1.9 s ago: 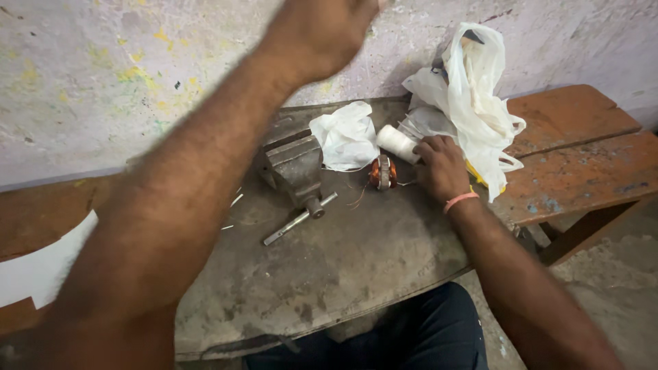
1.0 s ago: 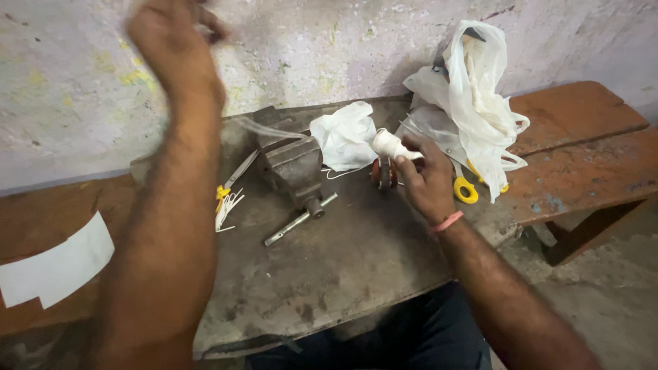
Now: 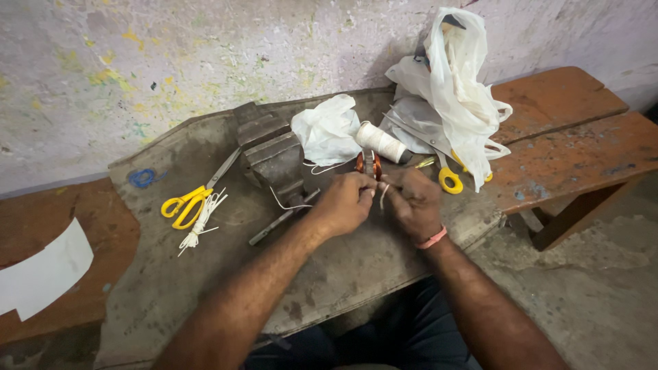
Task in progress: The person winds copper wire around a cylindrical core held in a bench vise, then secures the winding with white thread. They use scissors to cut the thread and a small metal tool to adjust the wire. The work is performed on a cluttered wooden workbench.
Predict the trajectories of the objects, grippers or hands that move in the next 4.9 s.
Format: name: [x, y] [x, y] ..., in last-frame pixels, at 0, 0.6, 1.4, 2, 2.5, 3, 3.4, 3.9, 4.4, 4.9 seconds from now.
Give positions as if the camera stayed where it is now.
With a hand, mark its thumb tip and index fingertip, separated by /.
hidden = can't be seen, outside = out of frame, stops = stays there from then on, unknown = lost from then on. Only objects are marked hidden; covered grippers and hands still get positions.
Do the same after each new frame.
copper-wound motor stator: [369, 165] [369, 165] [369, 165] [369, 165] [369, 165] [369, 165] [364, 172] [379, 175] [385, 184] [388, 185]
length of white thread: [383, 193] [364, 206] [381, 188] [372, 189] [367, 211] [371, 206] [350, 197] [351, 199] [350, 186] [369, 186]
left hand: [371, 191]/[374, 186] [357, 231]/[348, 227] [378, 193]/[374, 191] [367, 191]/[364, 190] [370, 203]/[368, 198] [376, 209]/[371, 201] [352, 200]/[349, 197] [348, 199]/[347, 192] [351, 170]/[350, 162] [368, 182]/[367, 180]
right hand: [386, 186]/[386, 177] [383, 188]/[385, 184] [378, 195]/[381, 196] [379, 194]/[375, 180] [379, 193]/[380, 193] [380, 198]/[378, 197] [371, 196]/[368, 150] [381, 195]/[379, 152] [390, 206]/[386, 159] [388, 208]/[384, 159]

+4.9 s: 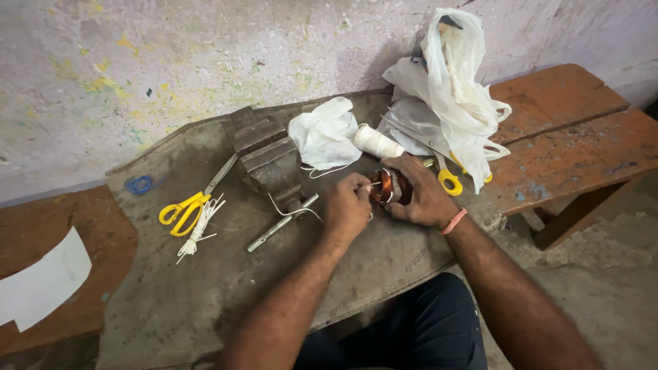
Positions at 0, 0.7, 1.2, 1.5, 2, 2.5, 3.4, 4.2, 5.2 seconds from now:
copper-wound motor stator: [390, 187] [391, 187] [393, 187] [391, 185] [384, 184] [379, 184] hidden [384, 173] [386, 177]
length of white thread: [370, 188] [372, 210] [374, 210] [373, 210] [374, 208] [374, 208] [388, 166] [390, 161] [390, 169]
left hand: [369, 183]/[368, 182] [377, 190]/[375, 184] [378, 189]/[375, 181] [377, 190]/[376, 180] [376, 189]/[375, 179] [358, 172]/[359, 156] [388, 167]/[385, 160] [378, 160]/[376, 157] [378, 170]/[388, 156]
right hand: [389, 210]/[385, 160] [391, 209]/[386, 161] [390, 212]/[385, 160] [384, 210]/[387, 159] [394, 188]/[390, 175] [388, 174]/[389, 172] [401, 151]/[400, 154] [412, 156]/[408, 155] [399, 169]/[401, 156]

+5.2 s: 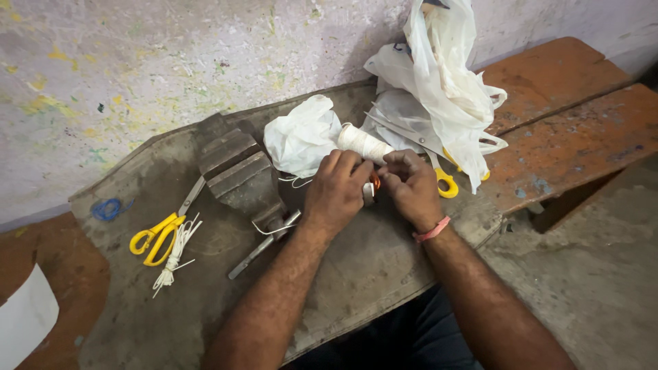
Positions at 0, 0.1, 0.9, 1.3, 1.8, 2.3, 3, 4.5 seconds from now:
length of white thread: [374, 178] [375, 178] [372, 181] [373, 181] [379, 176] [380, 174] [362, 183] [351, 173]
left hand: [361, 182]/[370, 165] [362, 181]/[371, 169] [362, 180]/[378, 160] [362, 181]/[379, 159] [354, 176]/[369, 152] [330, 183]/[337, 175] [343, 202]/[338, 197] [346, 158]/[342, 167]
right hand: [385, 175]/[386, 160] [382, 181]/[383, 158] [378, 188]/[378, 171] [373, 186]/[377, 173] [388, 174]/[393, 170] [410, 162]/[409, 157] [408, 162]/[405, 157] [407, 170]/[405, 169]

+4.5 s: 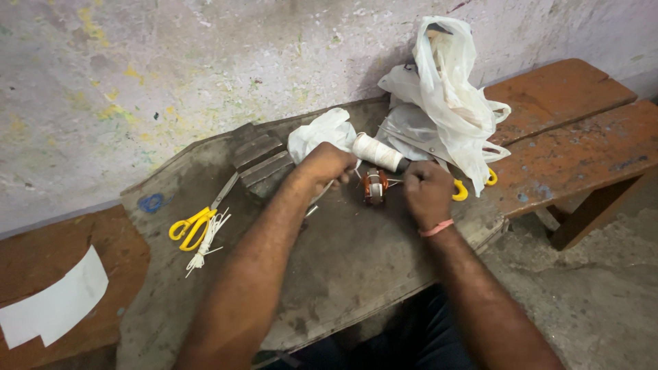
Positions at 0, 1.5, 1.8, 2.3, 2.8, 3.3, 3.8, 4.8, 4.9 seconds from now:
length of white thread: [360, 176] [363, 164] [363, 167] [364, 169] [366, 168] [363, 168] [362, 176] [363, 181] [295, 210]
left hand: [356, 163]/[352, 171] [365, 165]/[365, 171] [361, 160]/[360, 171] [360, 170]/[355, 169] [364, 164]/[367, 169] [360, 167]/[355, 170] [359, 188]/[352, 190] [357, 190]/[359, 193] [359, 192]/[359, 196]
right hand: [410, 174]/[408, 173] [364, 148]/[361, 144] [367, 171]/[363, 152] [374, 174]/[364, 164] [374, 173]/[371, 161] [373, 162]/[376, 154] [388, 160]/[384, 152] [351, 150]/[353, 164] [351, 148]/[354, 163]

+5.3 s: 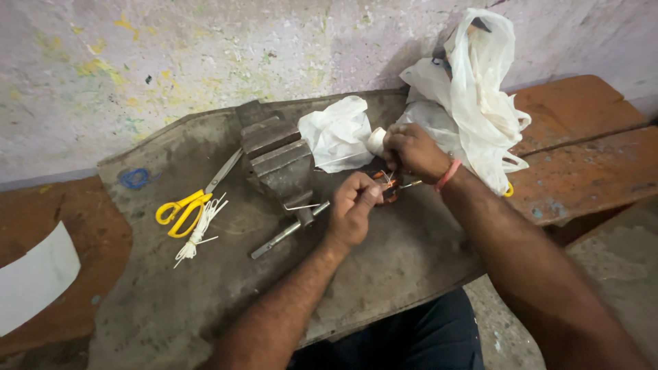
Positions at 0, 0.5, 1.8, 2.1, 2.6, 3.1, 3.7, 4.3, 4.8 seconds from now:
copper-wound motor stator: [386, 187] [386, 187] [401, 186] [409, 188] [412, 189] [414, 192] [415, 192] [403, 195] [401, 196]
length of white thread: [389, 180] [312, 208] [327, 193] [335, 195] [337, 197] [338, 195] [340, 194] [400, 186] [397, 192]
left hand: [378, 189]/[378, 197] [386, 195]/[383, 203] [389, 150]/[389, 162] [398, 153]/[399, 164] [403, 150]/[400, 160] [409, 152]/[406, 163] [408, 151]/[405, 163] [389, 142]/[386, 157] [391, 157]/[382, 165]
right hand: [391, 143]/[389, 152] [381, 146]/[383, 154] [421, 135]/[418, 144] [428, 131]/[423, 144] [414, 133]/[412, 145] [439, 137]/[433, 150] [440, 139]/[434, 152] [442, 157]/[434, 168] [422, 157]/[417, 168]

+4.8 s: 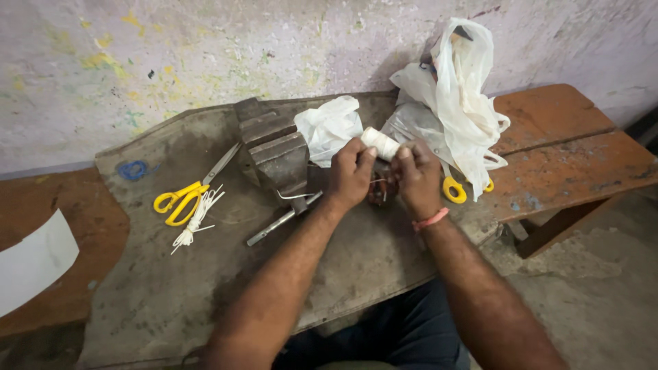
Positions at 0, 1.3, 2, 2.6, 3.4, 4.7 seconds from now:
copper-wound motor stator: [382, 186] [372, 189] [377, 190] [378, 202] [381, 183] [368, 183]
length of white thread: [378, 181] [365, 181] [291, 197] [381, 175] [374, 211] [366, 213]
left hand: [373, 149]/[364, 157] [365, 180]/[356, 184] [366, 179]/[358, 187] [376, 177]/[387, 171] [382, 169]/[384, 175] [371, 170]/[368, 175]
right hand: [400, 148]/[396, 158] [384, 148]/[381, 157] [388, 152]/[387, 163] [389, 185]/[388, 181] [383, 148]/[376, 138] [375, 179]/[374, 165]

